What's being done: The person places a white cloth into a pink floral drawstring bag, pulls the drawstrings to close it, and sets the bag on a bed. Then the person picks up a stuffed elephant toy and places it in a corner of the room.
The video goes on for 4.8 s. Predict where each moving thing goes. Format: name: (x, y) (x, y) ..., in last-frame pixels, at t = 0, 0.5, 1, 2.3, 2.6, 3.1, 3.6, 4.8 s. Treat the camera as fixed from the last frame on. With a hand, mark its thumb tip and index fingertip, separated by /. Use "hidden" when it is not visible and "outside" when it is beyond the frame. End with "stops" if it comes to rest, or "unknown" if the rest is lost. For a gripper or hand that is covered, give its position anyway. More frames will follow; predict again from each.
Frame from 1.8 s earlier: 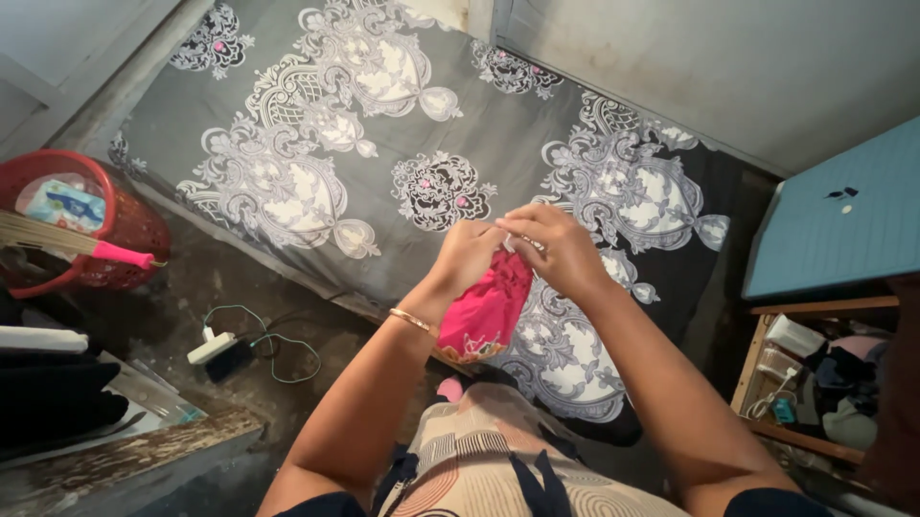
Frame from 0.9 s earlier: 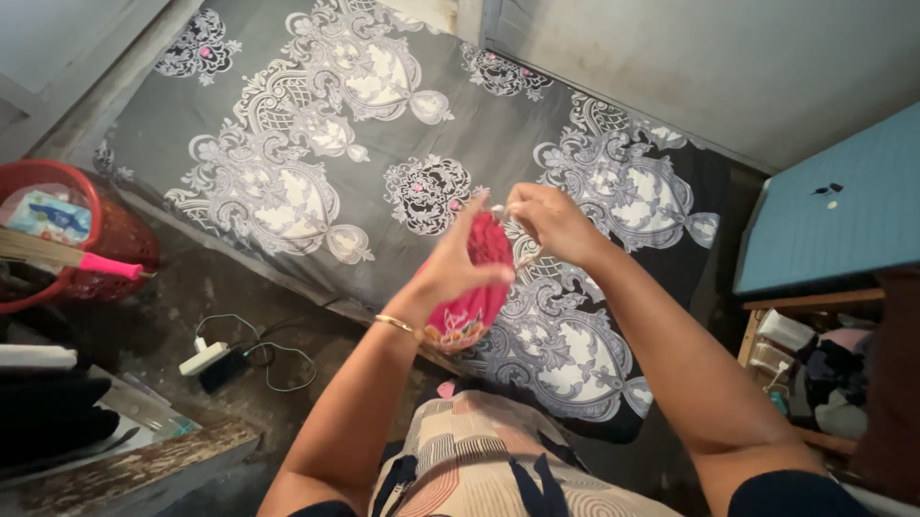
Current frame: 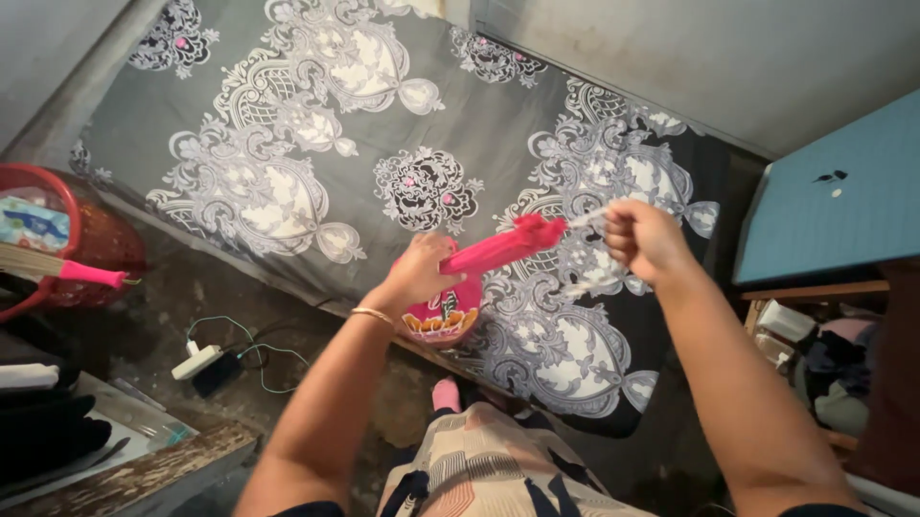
pink floral bolster pillow with drawstring cover: (446, 299) (460, 239) (568, 223) (544, 360) (542, 326) (507, 305) (516, 302) (504, 307)
left hand: (465, 276)/(456, 258) (465, 164)/(482, 156) (557, 176)/(590, 152) (526, 327)/(570, 321) (530, 279)/(546, 263) (538, 303)/(539, 299) (500, 290)/(508, 268) (489, 294)/(488, 289)
right hand: (615, 205)/(629, 220) (633, 265)/(647, 283) (432, 265)/(426, 265) (530, 211)/(535, 228) (579, 223)/(570, 240) (555, 256)/(553, 267) (573, 260)/(566, 272) (566, 268)/(555, 276)

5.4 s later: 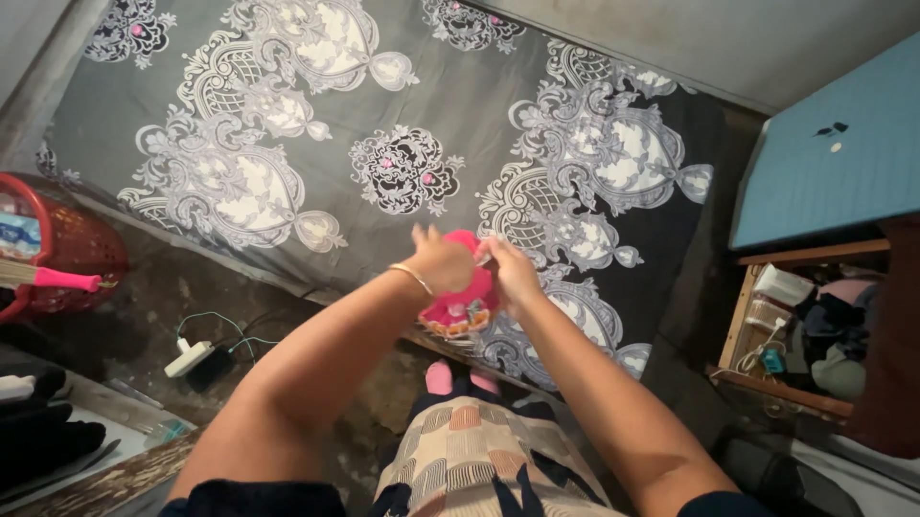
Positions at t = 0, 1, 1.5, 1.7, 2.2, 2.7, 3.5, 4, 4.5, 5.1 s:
pink floral bolster pillow with drawstring cover: (461, 293) (474, 261) (460, 261) (472, 259) (467, 262) (445, 262) (432, 252) (474, 281) (482, 281) (481, 266)
left hand: (457, 275)/(459, 258) (474, 259)/(474, 260) (476, 264)/(476, 261) (493, 261)/(488, 259) (506, 251)/(516, 255) (510, 207)/(523, 209) (495, 225)/(506, 221) (470, 248)/(474, 244) (502, 269)/(492, 266) (499, 275)/(508, 249)
right hand: (498, 239)/(485, 254) (512, 238)/(504, 246) (488, 263)/(489, 247) (510, 250)/(504, 237) (505, 252)/(509, 239) (472, 262)/(471, 236) (480, 258)/(482, 244) (517, 255)/(507, 276) (522, 254)/(520, 280) (526, 245)/(522, 266)

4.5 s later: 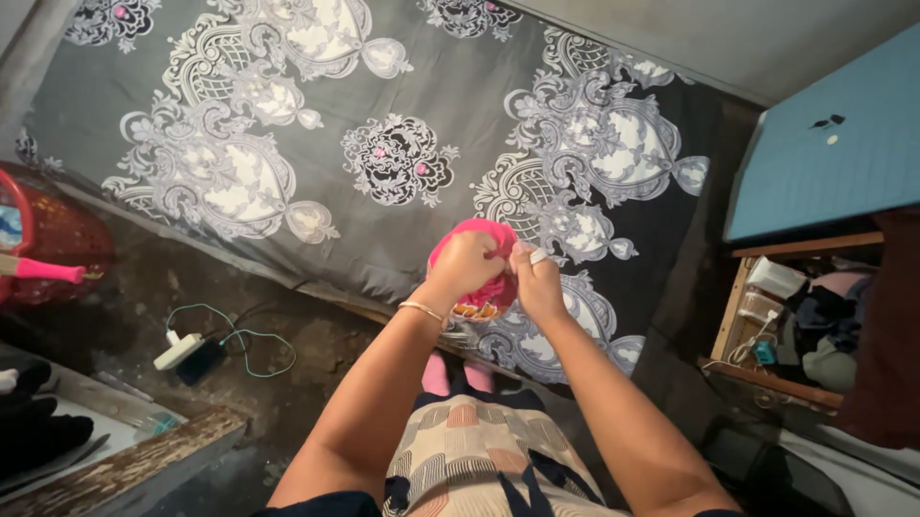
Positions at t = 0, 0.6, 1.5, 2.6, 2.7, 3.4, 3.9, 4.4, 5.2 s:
pink floral bolster pillow with drawstring cover: (477, 273) (475, 260) (463, 257) (463, 264) (461, 260) (352, 192) (370, 158) (307, 32) (26, 202)
left hand: (498, 261)/(488, 258) (495, 267)/(505, 241) (515, 268)/(511, 244) (465, 307)/(437, 252) (456, 298)/(429, 252) (185, 240)/(180, 207) (187, 304)/(226, 268) (179, 299)/(112, 274) (3, 306)/(7, 280)
right hand: (519, 246)/(516, 272) (523, 236)/(518, 258) (525, 214)/(517, 253) (480, 302)/(485, 235) (483, 294)/(496, 229) (600, 246)/(571, 264) (477, 172)/(451, 163) (311, 199)/(310, 164) (63, 202)/(84, 180)

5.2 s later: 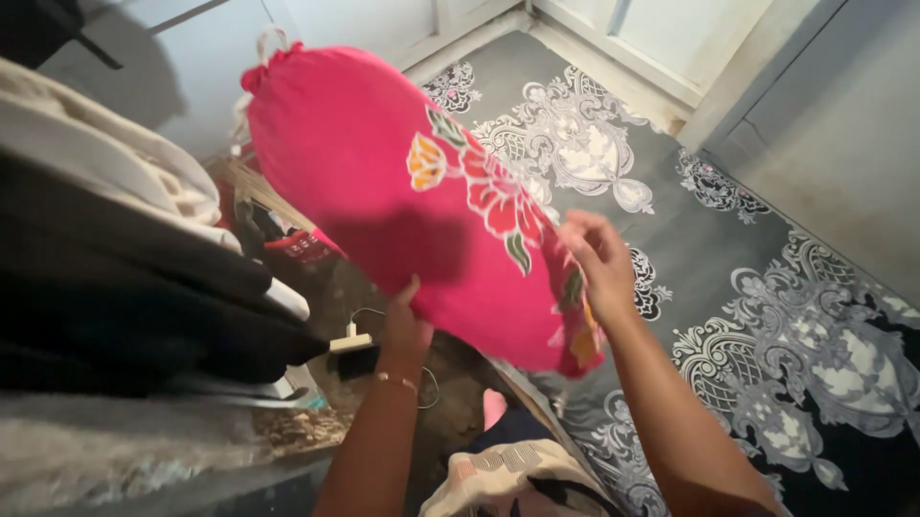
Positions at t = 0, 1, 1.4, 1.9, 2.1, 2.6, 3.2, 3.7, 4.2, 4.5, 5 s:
pink floral bolster pillow with drawstring cover: (424, 208) (539, 231) (576, 209) (625, 142) (625, 142) (625, 142) (625, 142) (625, 142) (625, 142) (625, 142) hidden
left hand: (416, 277)/(414, 258) (523, 210)/(528, 216) (557, 157)/(563, 164) (585, 125)/(577, 149) (576, 148)/(571, 165) (584, 138)/(584, 143) (666, 126)/(677, 129) (799, 299)/(817, 315) outside outside outside
right hand: (564, 242)/(561, 229) (605, 265)/(583, 261) (621, 232)/(618, 230) (662, 189)/(649, 202) (631, 201)/(624, 209) (629, 174)/(625, 178) (713, 200)/(710, 197) (834, 429)/(841, 421) outside outside outside

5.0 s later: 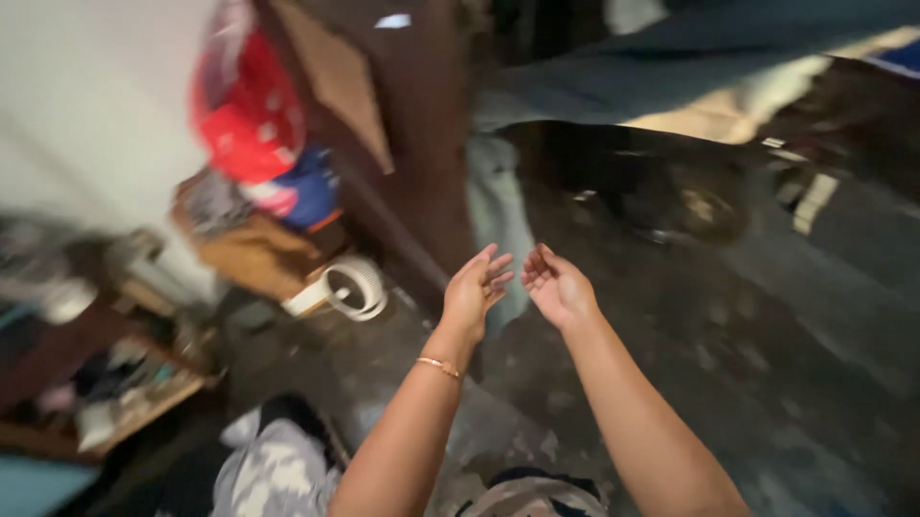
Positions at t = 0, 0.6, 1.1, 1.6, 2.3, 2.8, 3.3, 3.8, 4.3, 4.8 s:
large beige teddy bear with dotted scarf: hidden hidden outside outside outside outside outside outside (686, 62) (688, 336)
left hand: (484, 255)/(495, 246) (701, 234)/(714, 237) (855, 137)/(870, 138) (897, 78)/(909, 81) outside outside outside outside (690, 124)/(638, 132) (726, 401)/(683, 418)
right hand: (548, 252)/(541, 246) (760, 256)/(755, 246) outside outside outside outside outside outside (730, 5)/outside (685, 278)/(649, 260)

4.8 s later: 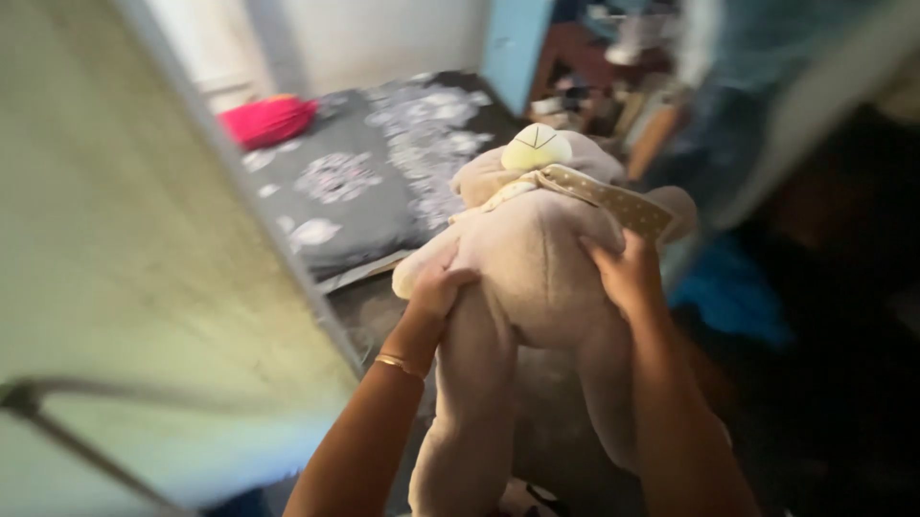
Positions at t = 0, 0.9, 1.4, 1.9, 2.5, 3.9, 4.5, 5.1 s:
large beige teddy bear with dotted scarf: (535, 266) (415, 163) (381, 96) (322, 65) (264, 72) outside outside outside
left hand: (477, 274)/(473, 239) (380, 178)/(362, 169) (345, 104)/(333, 98) (287, 63)/(279, 71) (237, 74)/(229, 83) outside outside outside
right hand: (585, 239)/(608, 216) (440, 130)/(447, 129) (405, 66)/(413, 67) (345, 39)/(351, 44) (274, 39)/(273, 46) outside outside outside

